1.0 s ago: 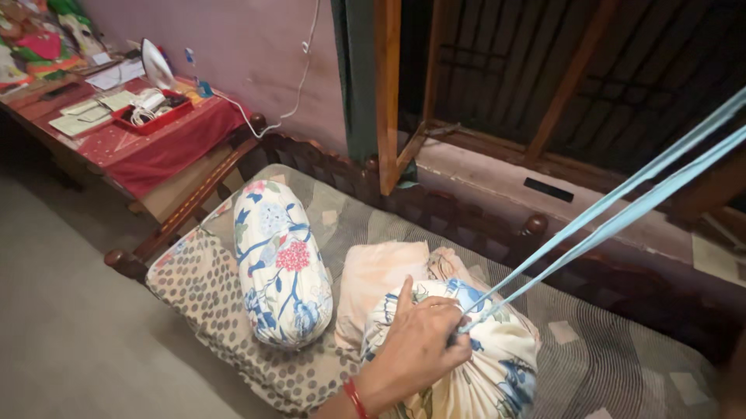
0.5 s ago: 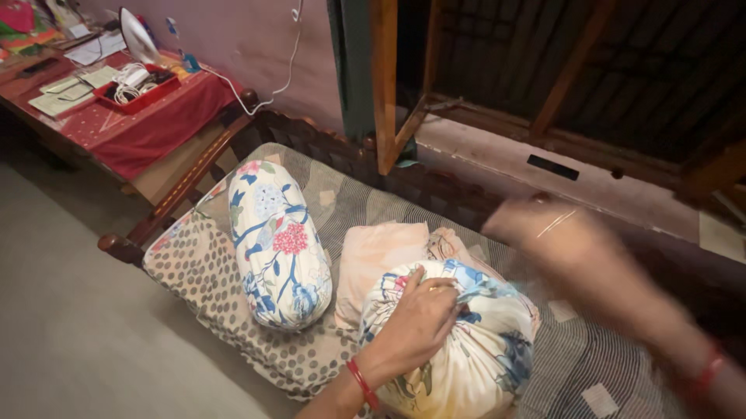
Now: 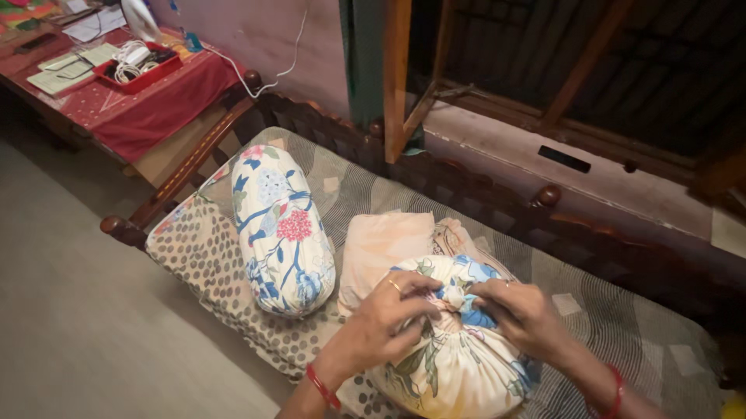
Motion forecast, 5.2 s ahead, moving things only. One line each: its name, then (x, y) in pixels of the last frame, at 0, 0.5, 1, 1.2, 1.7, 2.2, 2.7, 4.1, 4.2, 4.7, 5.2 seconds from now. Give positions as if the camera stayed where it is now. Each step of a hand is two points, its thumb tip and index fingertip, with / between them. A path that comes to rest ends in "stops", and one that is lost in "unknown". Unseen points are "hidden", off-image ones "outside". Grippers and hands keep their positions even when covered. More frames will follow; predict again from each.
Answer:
left hand: (423, 326)/(435, 314) (444, 353)/(446, 322) (452, 329)/(439, 298) (492, 313)/(470, 281) (479, 308)/(476, 297) (471, 299)/(480, 303) (452, 286)/(461, 283) (467, 312)/(462, 294) (465, 310)/(462, 295) (463, 303)/(463, 290) (472, 308)/(471, 302)
right hand: (475, 306)/(471, 294) (475, 302)/(473, 291) (473, 297)/(467, 284) (469, 297)/(477, 281) (493, 281)/(509, 276) (484, 287)/(487, 276) (493, 330)/(483, 306) (487, 297)/(481, 289) (488, 300)/(480, 294) (483, 315)/(490, 300) (486, 296)/(488, 285)

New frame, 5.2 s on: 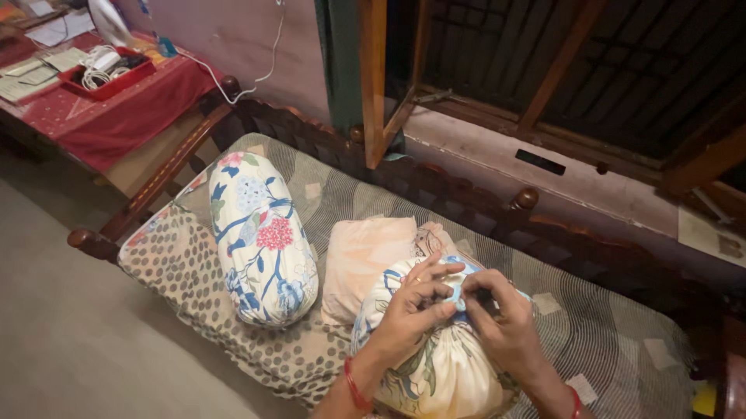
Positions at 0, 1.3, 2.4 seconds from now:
floral bolster pillow with blue drawstring: (438, 343) (433, 337) (420, 328)
left hand: (453, 311)/(451, 304) (457, 304)/(450, 282) (373, 281)/(368, 253)
right hand: (466, 298)/(468, 287) (479, 308)/(486, 308) (500, 289)/(498, 261)

